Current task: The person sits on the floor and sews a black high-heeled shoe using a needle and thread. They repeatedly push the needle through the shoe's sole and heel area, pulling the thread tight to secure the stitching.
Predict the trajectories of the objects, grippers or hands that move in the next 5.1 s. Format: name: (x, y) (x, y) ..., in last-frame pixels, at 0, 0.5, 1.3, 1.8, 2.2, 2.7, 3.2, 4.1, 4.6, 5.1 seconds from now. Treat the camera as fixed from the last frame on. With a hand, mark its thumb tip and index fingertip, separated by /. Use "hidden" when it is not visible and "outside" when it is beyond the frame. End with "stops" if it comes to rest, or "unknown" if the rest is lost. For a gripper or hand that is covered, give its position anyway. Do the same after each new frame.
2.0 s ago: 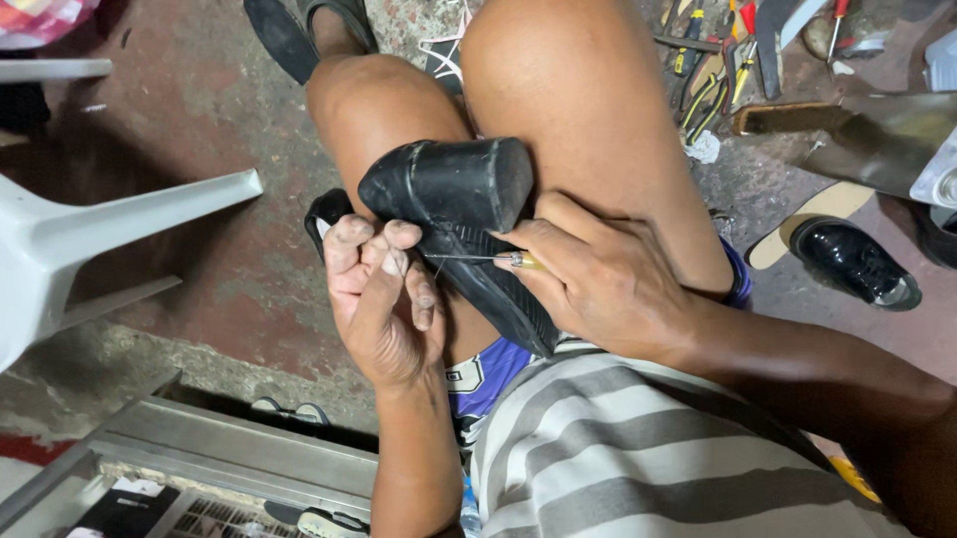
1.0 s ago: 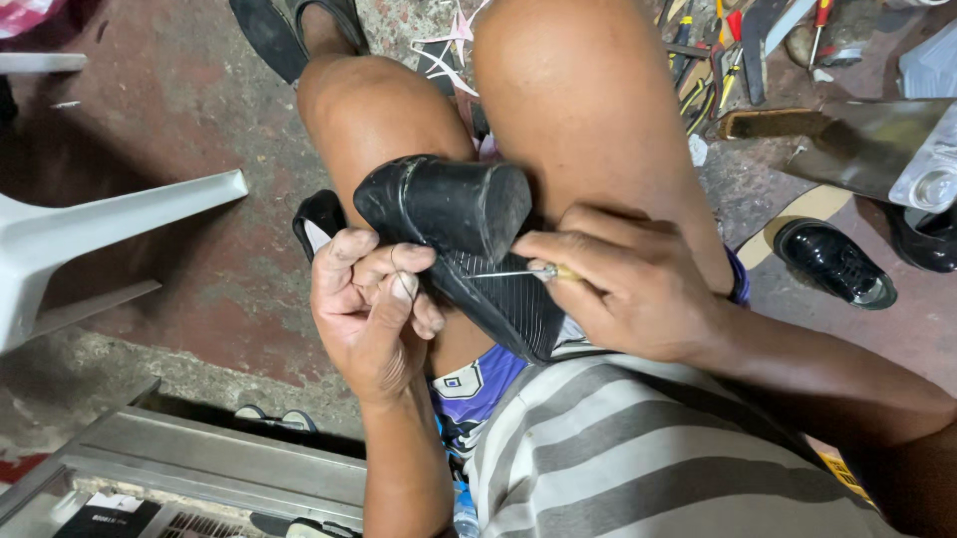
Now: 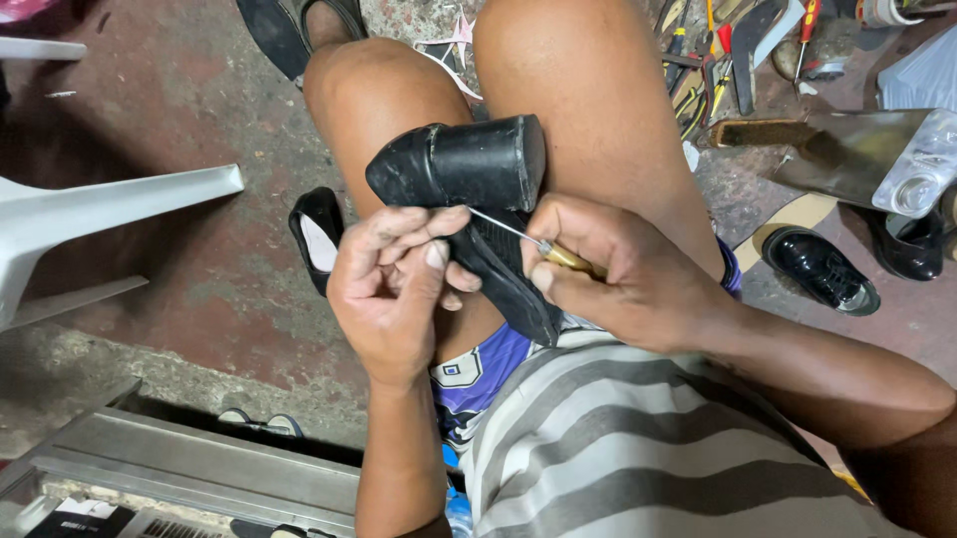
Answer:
black high-heeled shoe: (476, 209) (498, 216) (494, 221) (481, 223) (494, 225) (483, 221) (478, 216) (480, 234) (487, 228) (486, 220)
wooden-handled sewing awl: (549, 250) (561, 245) (688, 182) (591, 232) (599, 232) (577, 222) (568, 217) (573, 232) (742, 139) (682, 118)
black thread: (446, 239) (491, 276) (596, 153) (630, 129) (630, 126) (626, 128) (407, 267) (640, 132) (614, 176) (606, 99)
left hand: (433, 247)/(412, 215) (526, 274)/(486, 181) (536, 270)/(447, 152) (394, 254)/(352, 219) (484, 246)/(467, 226) (414, 265)/(394, 315) (341, 260)/(318, 255) (427, 238)/(420, 271) (454, 240)/(447, 230) (387, 277)/(393, 287)
right hand: (535, 279)/(534, 274) (542, 272)/(527, 230) (709, 193)/(689, 183) (556, 270)/(549, 177) (518, 289)/(546, 153) (506, 277)/(517, 145) (506, 279)/(513, 131) (571, 240)/(584, 228) (766, 126)/(718, 158) (691, 115)/(661, 155)

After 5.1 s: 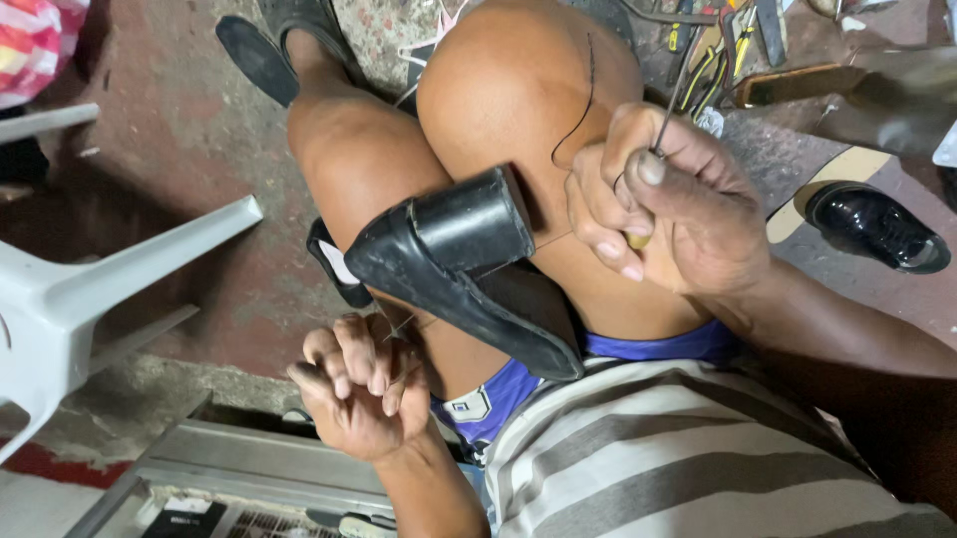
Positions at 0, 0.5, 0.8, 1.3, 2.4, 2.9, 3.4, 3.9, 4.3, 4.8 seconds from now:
black high-heeled shoe: (456, 276) (460, 282) (465, 279) (474, 283) (487, 347) (481, 328) (484, 312) stops
wooden-handled sewing awl: (652, 161) (663, 196) (635, 195) (653, 186) (476, 323) (475, 310) (501, 276) (493, 264) (494, 268) (481, 265)
black thread: (562, 149) (589, 141) (598, 142) (595, 143) (593, 200) (593, 200) (593, 200) (593, 200) (423, 356) (421, 348)
left hand: (368, 336)/(377, 343) (448, 278)/(420, 260) (450, 282)/(421, 310) (426, 308)/(429, 306) (403, 322)/(419, 269) (414, 319)/(424, 284) (449, 300)/(430, 266) (475, 303)/(447, 285) (460, 313)/(446, 286) (469, 310)/(454, 282)
right hand: (660, 160)/(634, 201) (674, 196)/(637, 233) (622, 215)/(616, 248) (623, 192)/(632, 232) (520, 343)/(491, 321) (517, 323)/(494, 304) (535, 295)/(519, 270) (561, 290)/(522, 259) (563, 280)/(559, 253) (549, 260)/(539, 262)

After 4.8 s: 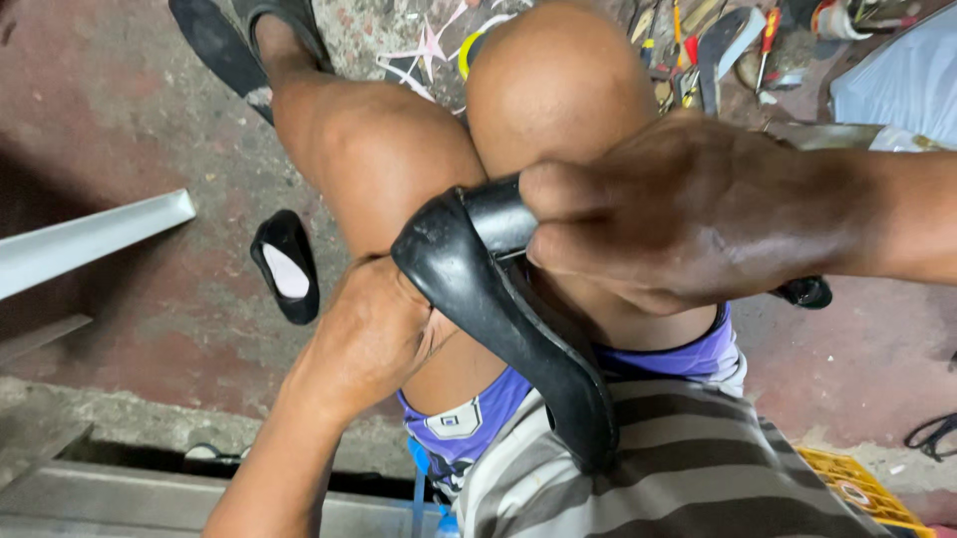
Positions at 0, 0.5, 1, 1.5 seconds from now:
wooden-handled sewing awl: (517, 254) (501, 255) (494, 246) (559, 249)
black thread: (437, 344) (432, 336) (433, 335) (403, 348)
left hand: (476, 308)/(460, 279) (474, 294)/(469, 274) (480, 289)/(468, 271) (283, 363)/(318, 355)
right hand: (584, 253)/(588, 250) (548, 252)/(558, 245) (538, 250)/(528, 248) (551, 281)/(589, 222)

